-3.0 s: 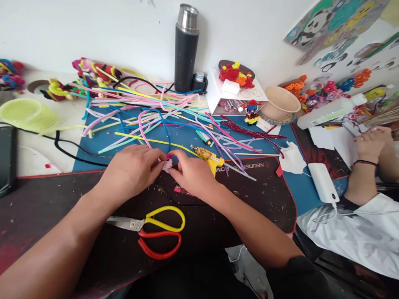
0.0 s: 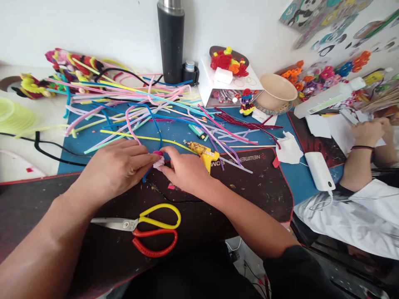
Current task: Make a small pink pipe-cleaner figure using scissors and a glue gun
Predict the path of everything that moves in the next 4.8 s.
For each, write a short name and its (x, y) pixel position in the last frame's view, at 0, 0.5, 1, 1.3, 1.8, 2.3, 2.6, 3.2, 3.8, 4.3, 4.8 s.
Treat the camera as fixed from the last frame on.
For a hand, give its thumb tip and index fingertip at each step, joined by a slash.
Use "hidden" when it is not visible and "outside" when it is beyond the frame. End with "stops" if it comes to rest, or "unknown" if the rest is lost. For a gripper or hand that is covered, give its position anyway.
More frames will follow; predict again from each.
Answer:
left hand: (154, 160)/(159, 163) (154, 159)/(158, 162) (154, 160)/(157, 164) (154, 161)/(156, 164) (154, 162)/(158, 164) (153, 156)/(155, 156) (155, 161)/(159, 147) (155, 165)/(158, 153) (161, 165)/(162, 155) stops
right hand: (157, 166)/(161, 152) (156, 166)/(162, 151) (157, 166)/(162, 152) (156, 166)/(161, 152) (157, 166)/(161, 152) (157, 166)/(162, 153) (159, 167)/(161, 152) (166, 167)/(165, 152) (168, 167)/(166, 152) (173, 159)/(172, 158) (171, 159)/(172, 161)

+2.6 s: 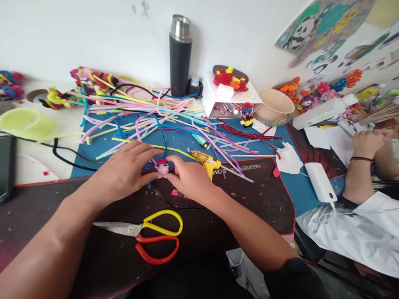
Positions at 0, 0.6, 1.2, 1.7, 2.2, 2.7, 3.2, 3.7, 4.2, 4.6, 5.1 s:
small pink and blue pipe-cleaner figure: (163, 168) (167, 166) (168, 167) (167, 167) (167, 167) (167, 167) (167, 168) (167, 167) (166, 167) (166, 166) (159, 149)
left hand: (160, 167)/(164, 155) (160, 172)/(163, 160) (165, 172)/(167, 162) (165, 170)/(166, 162) (166, 170)/(166, 162) (166, 171)/(167, 162) (166, 170)/(167, 162) (165, 170)/(165, 163) (165, 171)/(167, 163) (165, 169)/(165, 163) (154, 154)/(155, 143)
right hand: (163, 173)/(166, 159) (170, 173)/(170, 159) (172, 174)/(171, 159) (177, 166)/(176, 165) (175, 166)/(175, 168) (174, 166)/(175, 168) (174, 167)/(176, 169) (175, 167)/(176, 169) (174, 167)/(175, 170) (174, 165)/(175, 168) (157, 154)/(159, 151)

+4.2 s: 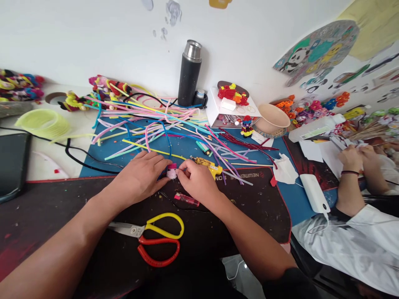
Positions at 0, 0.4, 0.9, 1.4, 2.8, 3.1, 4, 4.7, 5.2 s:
small pink and blue pipe-cleaner figure: (171, 171) (170, 170) (166, 154) (165, 148) (164, 154) (166, 151) (168, 154) stops
left hand: (170, 175)/(171, 168) (170, 173)/(169, 167) (162, 158)/(164, 148) (159, 149)/(164, 141) (168, 152)/(166, 154) (168, 154)/(169, 148) (170, 161)/(171, 147) stops
right hand: (178, 171)/(179, 174) (178, 169)/(179, 172) (165, 159)/(166, 156) (163, 151)/(165, 152) (161, 160)/(166, 159) (161, 159)/(167, 157) (169, 153)/(170, 155) stops

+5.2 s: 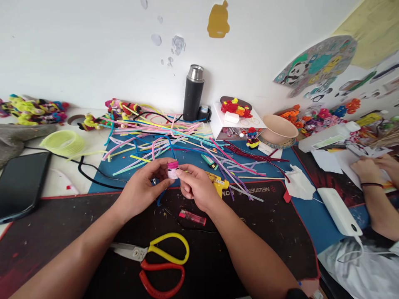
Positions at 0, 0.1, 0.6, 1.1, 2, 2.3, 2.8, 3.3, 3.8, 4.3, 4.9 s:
left hand: (175, 178)/(175, 163) (175, 178)/(175, 163) (175, 177)/(175, 163) (175, 177)/(174, 164) (175, 170)/(173, 163) stops
right hand: (174, 168)/(175, 171) (173, 169)/(175, 171) (174, 168)/(174, 170) (175, 167)/(175, 170) (169, 174)/(171, 174) stops

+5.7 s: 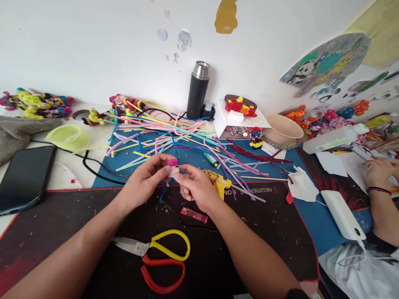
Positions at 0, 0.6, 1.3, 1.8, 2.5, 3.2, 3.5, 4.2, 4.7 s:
left hand: (174, 165)/(175, 161) (177, 178)/(178, 159) (180, 175)/(177, 160) (181, 178)/(178, 161) (183, 179)/(178, 162) (180, 177)/(177, 162) (178, 178)/(179, 160) stops
right hand: (170, 173)/(174, 173) (172, 172)/(176, 171) (174, 170)/(174, 169) (175, 170)/(177, 171) (176, 169)/(179, 172) (174, 170)/(178, 172) (174, 171)/(178, 173) (178, 169)/(181, 175) (180, 167)/(186, 177)

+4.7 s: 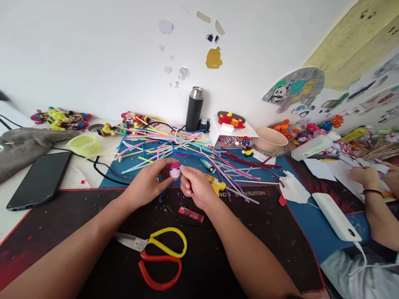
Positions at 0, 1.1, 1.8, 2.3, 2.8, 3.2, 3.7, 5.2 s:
small pink and blue pipe-cleaner figure: (175, 170) (175, 171) (175, 170) (174, 171) (173, 171) (172, 171) (181, 179) (173, 177)
left hand: (175, 176)/(177, 164) (175, 176)/(178, 164) (175, 176)/(177, 164) (175, 176)/(177, 163) (175, 176)/(177, 163) (173, 176)/(175, 164) (181, 185)/(182, 174) (146, 173)/(140, 173)
right hand: (178, 164)/(184, 176) (177, 166)/(181, 175) (177, 166)/(181, 175) (178, 166)/(181, 175) (177, 166)/(181, 174) (189, 160)/(185, 164) (192, 157)/(187, 163) (180, 156)/(184, 176)

